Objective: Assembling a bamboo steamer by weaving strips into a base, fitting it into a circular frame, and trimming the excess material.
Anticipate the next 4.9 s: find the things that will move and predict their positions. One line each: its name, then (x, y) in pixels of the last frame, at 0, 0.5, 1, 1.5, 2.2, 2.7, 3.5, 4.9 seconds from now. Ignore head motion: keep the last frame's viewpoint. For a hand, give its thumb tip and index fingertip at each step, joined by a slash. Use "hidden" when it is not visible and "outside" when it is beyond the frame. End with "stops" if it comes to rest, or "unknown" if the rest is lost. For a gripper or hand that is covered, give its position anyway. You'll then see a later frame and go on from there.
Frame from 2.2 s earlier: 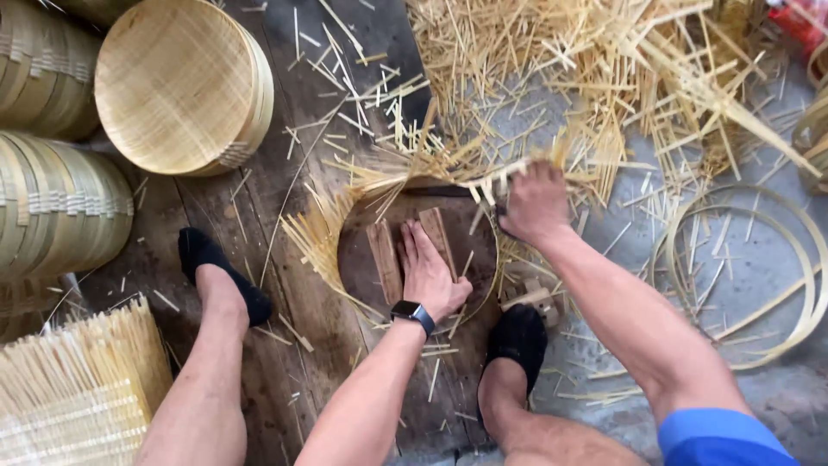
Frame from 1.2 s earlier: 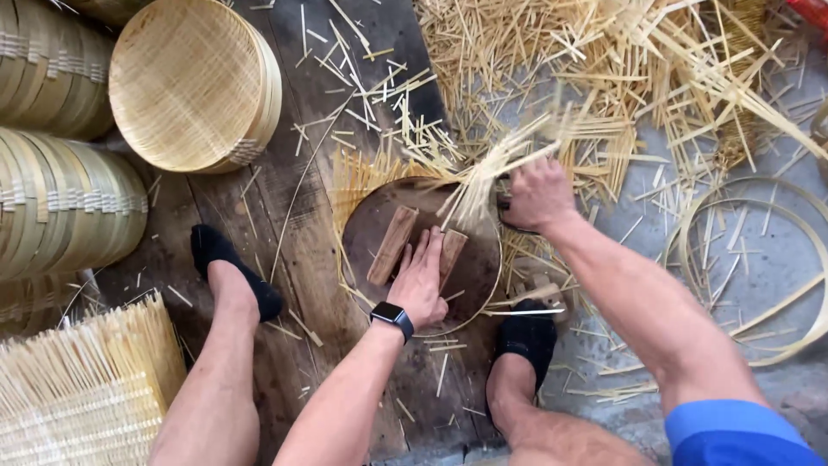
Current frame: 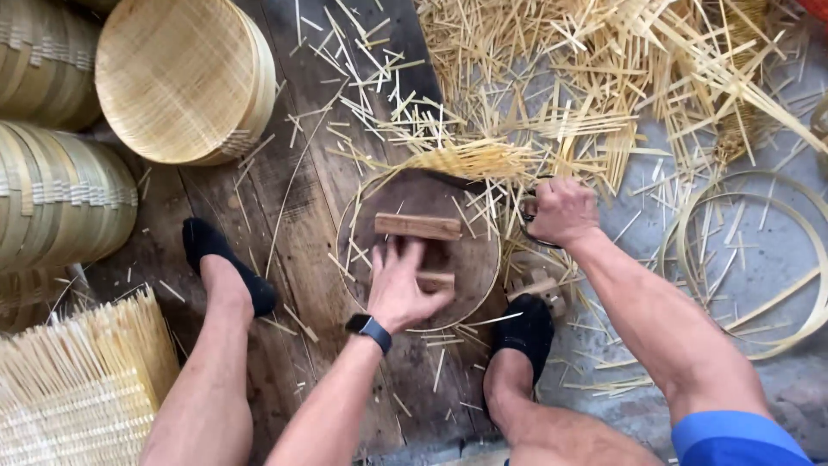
black scissors: (498, 194) (523, 223) (531, 213) (502, 187) (578, 127) (603, 255) (617, 181) (617, 181)
round wooden mold with two battens: (418, 250) (417, 255) (418, 256) (420, 250) (423, 255) (420, 256) (428, 261) (432, 279)
round woven bamboo tray: (418, 250) (417, 255) (418, 256) (420, 250) (423, 255) (420, 256) (428, 261) (432, 279)
left hand: (437, 287)/(419, 254) (447, 218)/(376, 243) (457, 236)/(378, 235) (469, 252)/(392, 226) (467, 275)/(407, 221) (392, 175)/(354, 144) (453, 188)/(440, 179) (376, 232)/(364, 228)
right hand: (535, 210)/(543, 203) (538, 221)/(551, 224) (539, 209)/(555, 209) (540, 207)/(555, 196) (581, 173)/(598, 179) (602, 271)/(635, 267) (498, 231)/(500, 222) (505, 268)/(508, 264)

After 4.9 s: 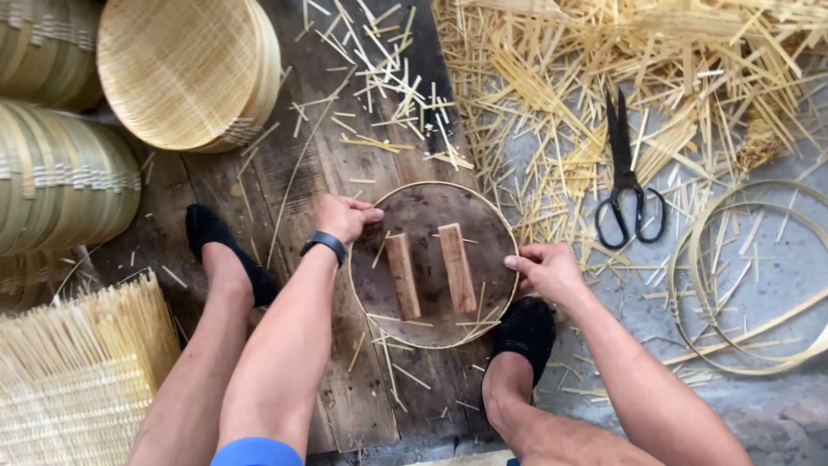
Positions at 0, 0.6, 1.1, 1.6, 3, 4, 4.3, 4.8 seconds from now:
round wooden mold with two battens: (433, 265) (434, 253) (439, 249) (423, 233) (482, 212) hidden hidden (389, 226)
round woven bamboo tray: (433, 265) (433, 254) (438, 251) (422, 235) (482, 169) (399, 219) (380, 222) (378, 174)
left hand: (380, 215)/(368, 210) (361, 268)/(356, 272) (404, 303)/(410, 294) (388, 293)/(386, 278) (438, 185)/(436, 154) (311, 179)/(317, 184) (449, 224)/(432, 201) (381, 270)/(397, 245)
right hand: (509, 259)/(512, 255) (506, 262)/(506, 265) (506, 286)/(501, 289) (501, 259)/(518, 235) (468, 246)/(462, 207) (493, 317)/(486, 308) (479, 323)/(472, 315) (478, 310)/(472, 306)

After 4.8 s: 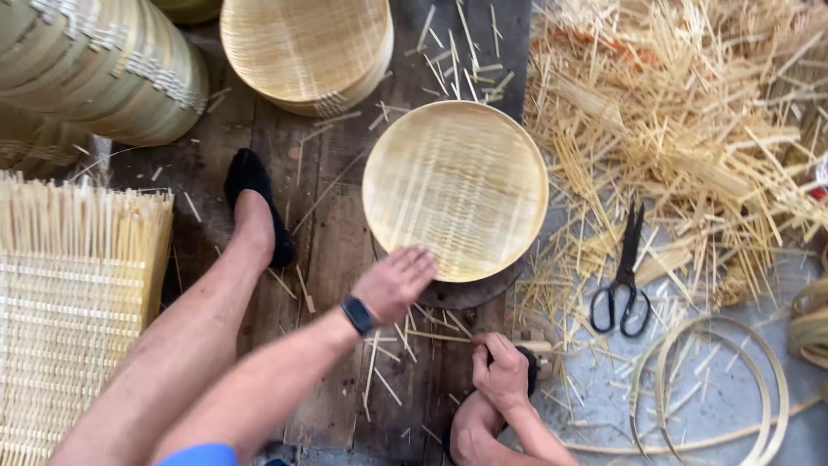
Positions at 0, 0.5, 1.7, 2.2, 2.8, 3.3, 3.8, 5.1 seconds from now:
round woven bamboo tray: (454, 190) (316, 11) (309, 28) stops
woven bamboo mat: (67, 311) (67, 311) (8, 347) outside outside (430, 257) (448, 251) (500, 262)
left hand: (410, 276)/(435, 259) (330, 95)/(346, 74) (159, 329)/(104, 303) (73, 374)/outside outside/(22, 402) (415, 340)/(421, 302) (390, 268)/(355, 229) (446, 334)/(469, 275)
right hand: (482, 345)/(478, 340) (489, 348)/(482, 340) (491, 311)/(492, 305) (437, 346)/(436, 351) (481, 329)/(468, 332) (543, 305)/(546, 292) (494, 292)/(536, 263) (659, 356)/(684, 357)

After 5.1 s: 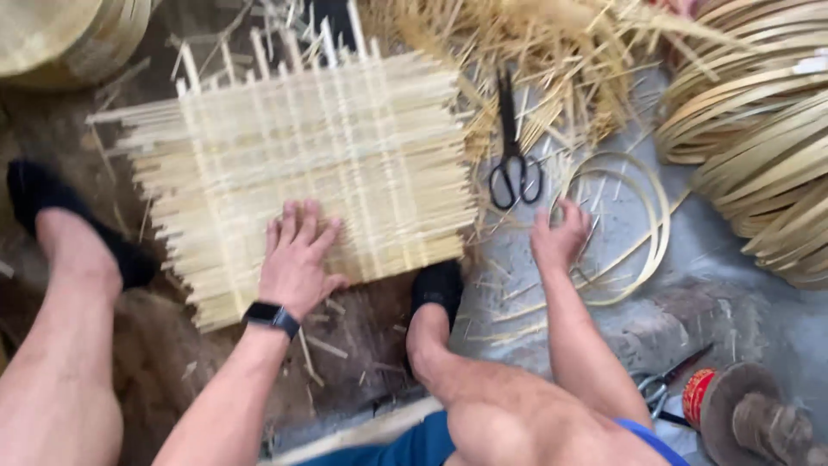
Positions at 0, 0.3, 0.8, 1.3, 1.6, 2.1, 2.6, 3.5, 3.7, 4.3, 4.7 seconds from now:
bamboo hoop: (608, 229) (617, 226) hidden outside (438, 406) (425, 422) outside (297, 156) (302, 236) (221, 186) (260, 186)
left hand: (345, 280)/(339, 215) (347, 285)/(341, 214) (535, 256)/(541, 194) (276, 279)/(306, 312) (280, 252)/(303, 323) (249, 241)/(295, 310) (281, 204)/(299, 245) (145, 149)/(192, 168) (140, 107)/(179, 142) (105, 138)/(145, 141) (205, 190)/(188, 174)
right hand: (536, 208)/(554, 199) (580, 259)/(581, 253) (569, 222)/(586, 196) (320, 310)/(374, 257) (324, 303)/(348, 290) (304, 285)/(338, 278) (315, 217)/(392, 190) (523, 55)/(474, 81) (499, 72)/(468, 99) (436, 113)/(431, 75) (391, 152)/(392, 123)

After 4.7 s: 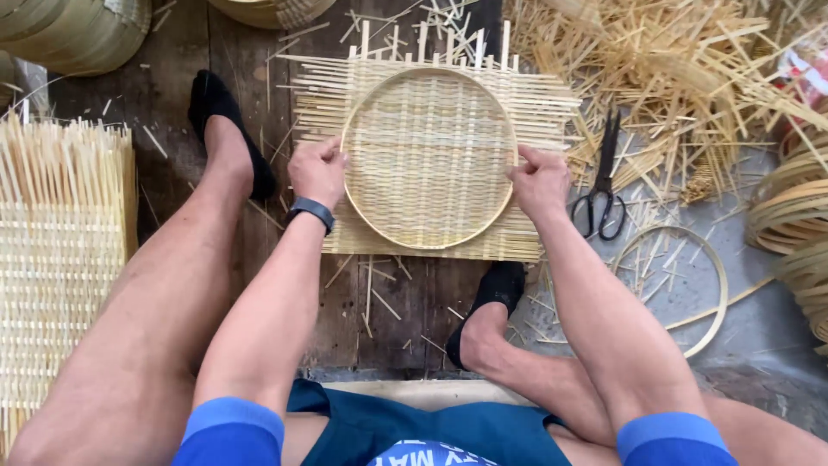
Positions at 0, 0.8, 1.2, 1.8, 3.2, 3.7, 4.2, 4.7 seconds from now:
woven bamboo mat: (430, 155) (430, 155) (430, 155) (430, 155) (474, 154) (472, 157) (483, 161) (459, 169)
bamboo hoop: (428, 157) (427, 166) (437, 177) (434, 183) (459, 170) (455, 170) (468, 172) (448, 176)
left hand: (344, 153)/(336, 135) (346, 160)/(341, 157) (358, 171)/(350, 167) (361, 158)/(351, 156) (481, 72)/(455, 92) (482, 69)/(460, 91) (443, 63)/(430, 66) (396, 100)/(386, 116)
right hand: (512, 170)/(521, 145) (511, 173)/(517, 169) (521, 183)/(530, 178) (520, 185)/(532, 173) (511, 85)/(505, 89) (545, 92)/(529, 122) (470, 78)/(471, 74) (488, 104)/(500, 78)

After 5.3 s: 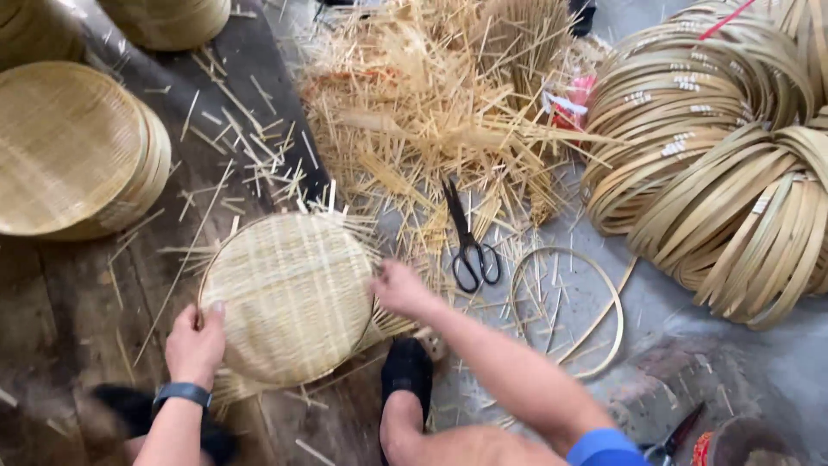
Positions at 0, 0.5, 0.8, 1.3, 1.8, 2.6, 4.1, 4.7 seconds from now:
black scissors: (466, 239) (466, 239) (466, 239) (466, 239) (466, 239) (460, 258) (394, 265) (386, 265)
round wooden mold with two battens: hidden hidden (304, 306) (282, 321) (271, 326) (282, 324) (284, 329) (273, 328)
woven bamboo mat: (287, 299) (272, 269) (305, 308) (290, 329) (277, 333) (290, 331) (292, 336) (276, 339)
bamboo hoop: (287, 299) (272, 266) (304, 306) (283, 324) (272, 329) (283, 326) (285, 331) (274, 330)
left hand: (217, 300)/(205, 305) (140, 305)/(164, 302) (169, 317)/(200, 306) (314, 322)/(261, 332) (281, 343)/(216, 323) (285, 336)/(237, 300) (329, 332)/(284, 292) (311, 356)/(292, 300)
right hand: (367, 278)/(380, 268) (397, 250)/(391, 246) (410, 257)/(390, 258) (288, 317)/(252, 289) (289, 322)/(270, 273) (444, 289)/(463, 268) (399, 264)/(406, 260) (385, 268)/(396, 253)

